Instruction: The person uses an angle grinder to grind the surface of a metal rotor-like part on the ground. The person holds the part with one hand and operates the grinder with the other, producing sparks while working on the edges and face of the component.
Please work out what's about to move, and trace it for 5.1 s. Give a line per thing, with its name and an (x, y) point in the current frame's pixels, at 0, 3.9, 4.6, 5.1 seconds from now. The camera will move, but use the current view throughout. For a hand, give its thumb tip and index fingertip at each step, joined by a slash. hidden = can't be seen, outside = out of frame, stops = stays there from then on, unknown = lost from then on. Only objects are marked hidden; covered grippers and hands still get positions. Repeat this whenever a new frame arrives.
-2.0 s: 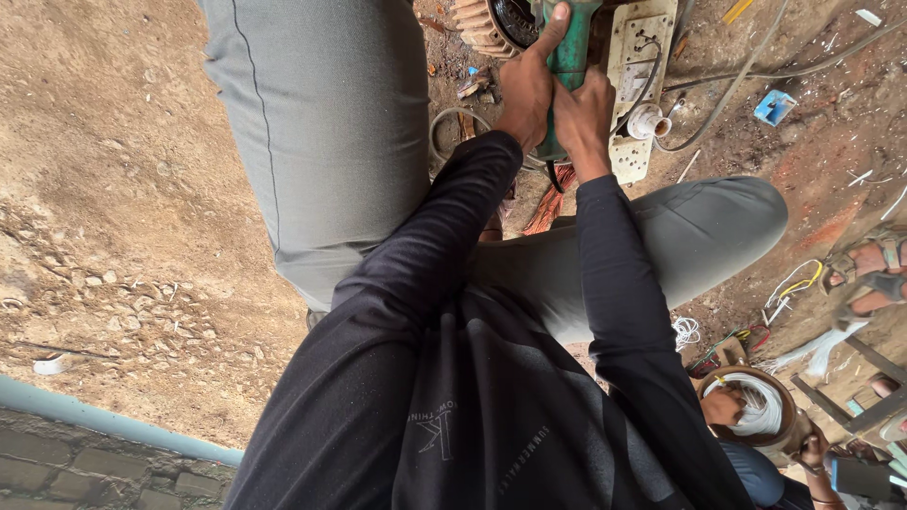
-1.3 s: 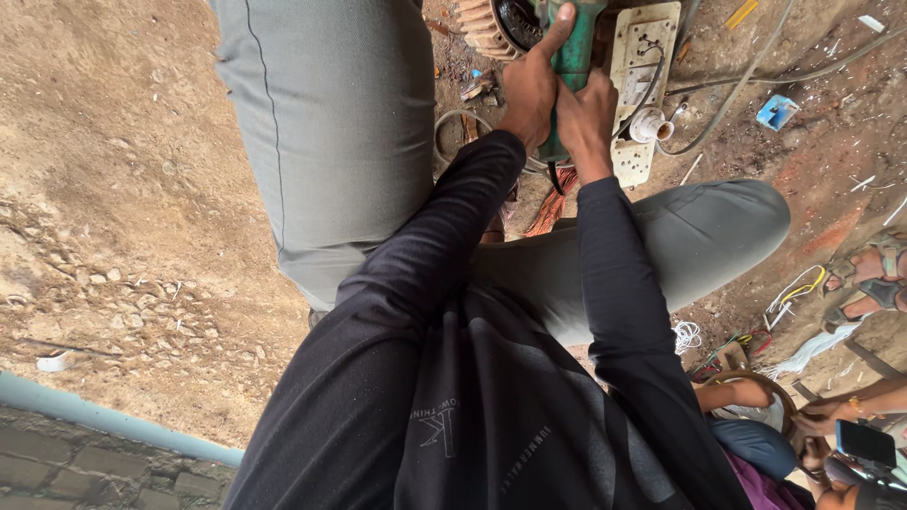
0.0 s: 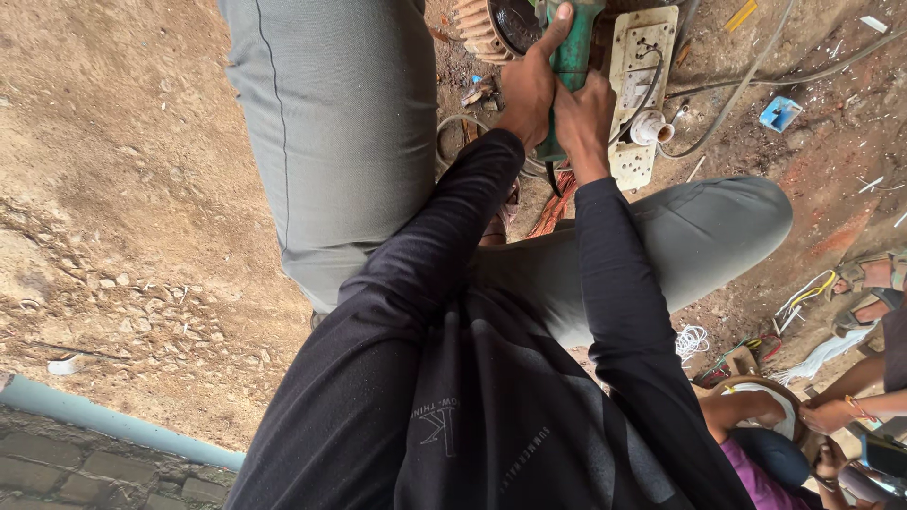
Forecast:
green angle grinder: (571, 45) outside (666, 59) (618, 96)
round finned metal motor stator: (510, 17) outside (513, 6) (513, 6)
left hand: (565, 23)/(569, 55) (631, 0)/outside (666, 29)/(635, 37) (596, 80)/(616, 85)
right hand: (550, 71)/(562, 90) outside (730, 68)/(655, 45) (568, 154)/(591, 128)

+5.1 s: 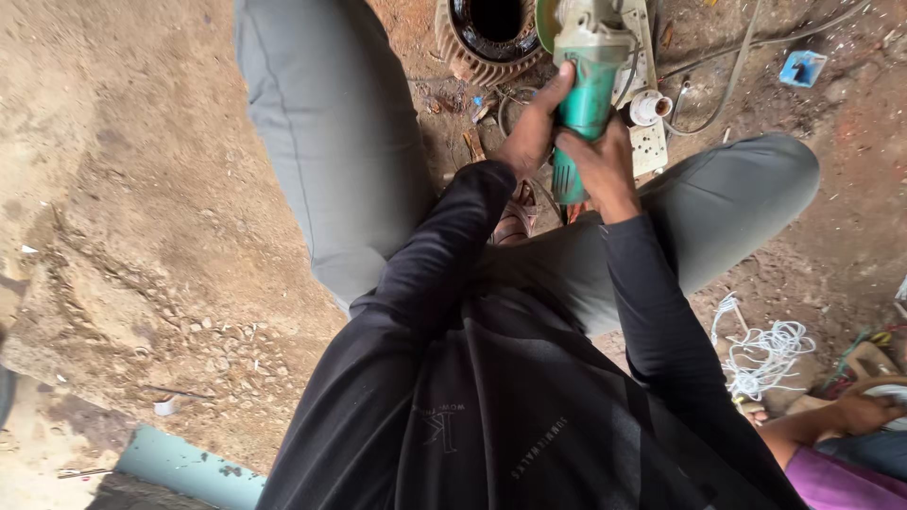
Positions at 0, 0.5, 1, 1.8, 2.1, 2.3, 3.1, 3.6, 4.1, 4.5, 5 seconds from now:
green angle grinder: (588, 82) (568, 79) (553, 61) (545, 63) (546, 60) (545, 61) (550, 66) (555, 71) (556, 70) (553, 69) (550, 63)
left hand: (560, 70)/(589, 77) (532, 61)/(571, 65) (520, 58)/(559, 93) (520, 66)/(547, 72) (522, 66)/(546, 74) (522, 67)/(548, 74) (522, 69)/(556, 79) (522, 68)/(551, 75) (523, 68)/(550, 73) (520, 69)/(543, 74) (523, 66)/(553, 65)
right hand: (557, 140)/(575, 116) (550, 128)/(573, 100) (552, 110)/(569, 91) (549, 104)/(563, 89) (544, 103)/(560, 86) (545, 103)/(562, 90) (549, 107)/(563, 89) (553, 103)/(570, 77) (547, 100)/(563, 59) (548, 98)/(562, 54) (548, 96)/(565, 77)

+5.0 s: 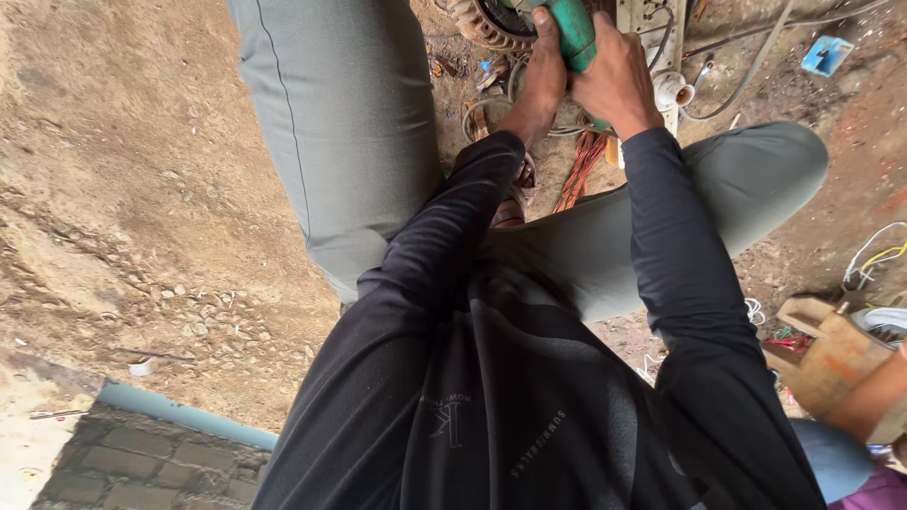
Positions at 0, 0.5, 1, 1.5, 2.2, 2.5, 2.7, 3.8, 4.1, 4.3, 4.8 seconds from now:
green angle grinder: (571, 21) (573, 19) (567, 9) (567, 8) (568, 13) (566, 13) (566, 10) (564, 9) (561, 5) stops
left hand: (541, 23)/(571, 20) (538, 21)/(571, 20) (539, 9)/(594, 40) (541, 12)/(589, 53) (543, 13)/(586, 57) (542, 16)/(588, 52) (542, 14)/(589, 54) (541, 7)/(575, 59) (539, 4)/(573, 56) stops
right hand: (566, 63)/(588, 43) (568, 69)/(587, 46) (564, 61)/(581, 44) (566, 63)/(577, 45) (561, 64)/(577, 48) (561, 62)/(576, 48) (559, 62)/(576, 49) (554, 63)/(571, 47) (550, 66)/(568, 45) (549, 62)/(567, 45) (550, 53)/(568, 39)

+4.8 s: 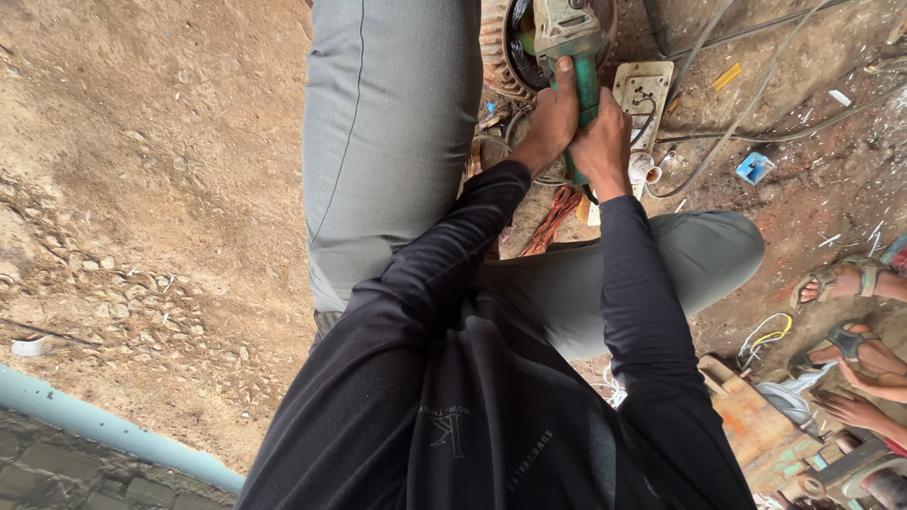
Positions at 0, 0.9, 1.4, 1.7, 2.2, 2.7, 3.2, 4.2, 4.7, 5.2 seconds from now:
green angle grinder: (582, 71) (581, 65) (578, 68) (571, 68) (571, 71) (575, 69) (586, 70) (580, 88) (609, 89) (581, 35)
left hand: (563, 63)/(582, 116) (568, 58)/(578, 115) (565, 60)/(571, 119) (558, 61)/(560, 110) (558, 59)/(556, 97) (565, 57)/(558, 101) (580, 58)/(564, 109) (556, 83)/(577, 109) (630, 147)/(614, 123) (601, 81)/(582, 50)
right hand: (567, 112)/(584, 105) (572, 112)/(585, 108) (565, 115)/(577, 102) (570, 121)/(584, 106) (571, 123)/(583, 112) (571, 124)/(581, 119) (578, 116)/(588, 122) (567, 141)/(574, 132) (558, 173)/(582, 134) (618, 58)/(615, 53)

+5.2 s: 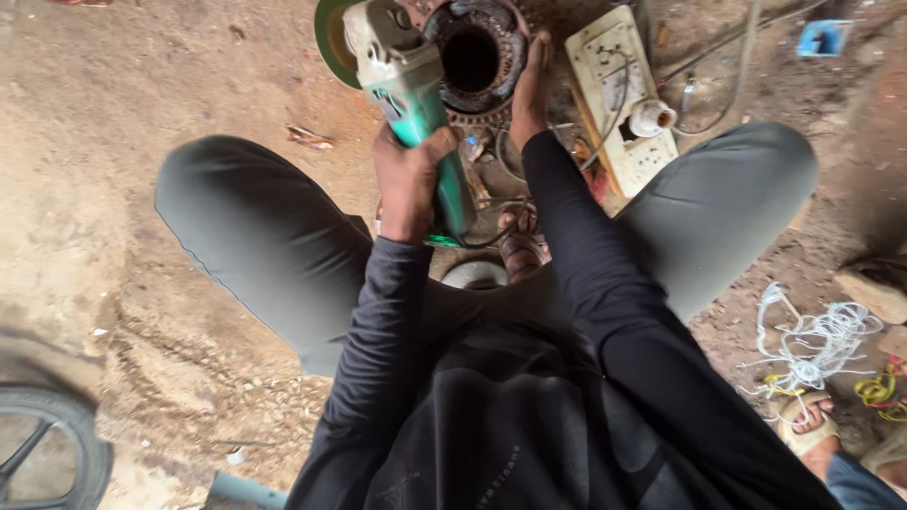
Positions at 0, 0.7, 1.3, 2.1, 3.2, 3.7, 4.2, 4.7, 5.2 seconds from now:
green angle grinder: (410, 111) (386, 123) (382, 131) (391, 133) (420, 103) (553, 116) (555, 140) (530, 143) (513, 126)
round finned metal motor stator: (473, 62) (467, 45) (469, 55) (444, 80) (472, 54) (436, 113) stops
left hand: (447, 134)/(428, 113) (427, 140)/(411, 127) (424, 152)/(405, 134) (429, 151)/(412, 134) (458, 139)/(437, 112) (522, 118)/(527, 98) (518, 133)/(552, 121) (497, 132)/(538, 129) (538, 159)/(520, 115)
right hand: (537, 47)/(548, 33) (436, 5)/(454, 4) (405, 102)/(411, 87) (488, 20)/(486, 1) (536, 52)/(542, 37) (574, 171)/(546, 143) (519, 214)/(524, 185) (513, 203)/(520, 197) (547, 192)/(521, 172)

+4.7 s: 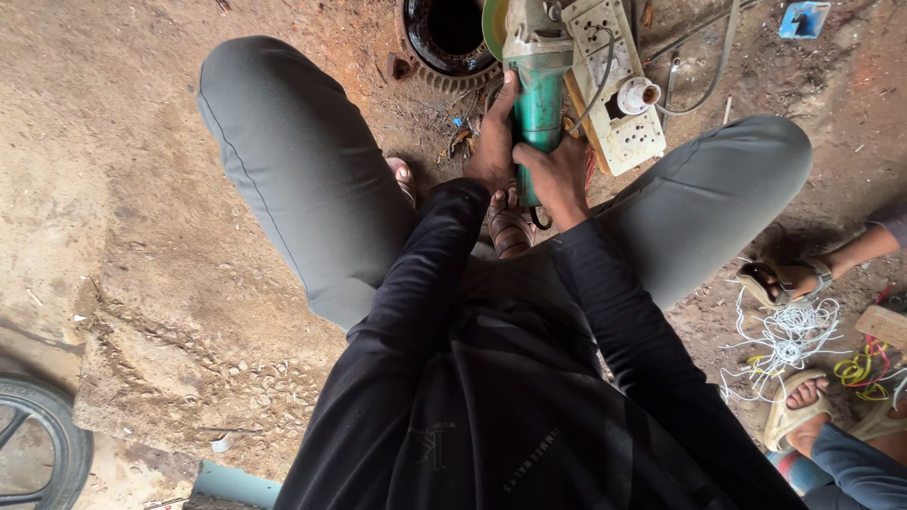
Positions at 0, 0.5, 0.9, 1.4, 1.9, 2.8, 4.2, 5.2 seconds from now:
green angle grinder: (539, 88) (524, 62) (399, 49) (393, 51) (385, 59) (391, 53) (400, 43) (402, 30)
dark piece of cut wire winding: hidden hidden hidden hidden (481, 25) (478, 30) (508, 31) hidden
left hand: (507, 74)/(546, 79) (549, 89)/(530, 55) (432, 67)/(409, 37) (427, 63)/(400, 39) (416, 62)/(394, 44) (421, 64)/(396, 48) (437, 61)/(413, 39) (441, 58)/(418, 35)
right hand: (520, 148)/(527, 145) (557, 127)/(529, 116) (445, 52)/(462, 46) (448, 49)/(466, 39) (477, 32)/(502, 48) (477, 43)/(498, 57) (484, 47)/(517, 74) unknown

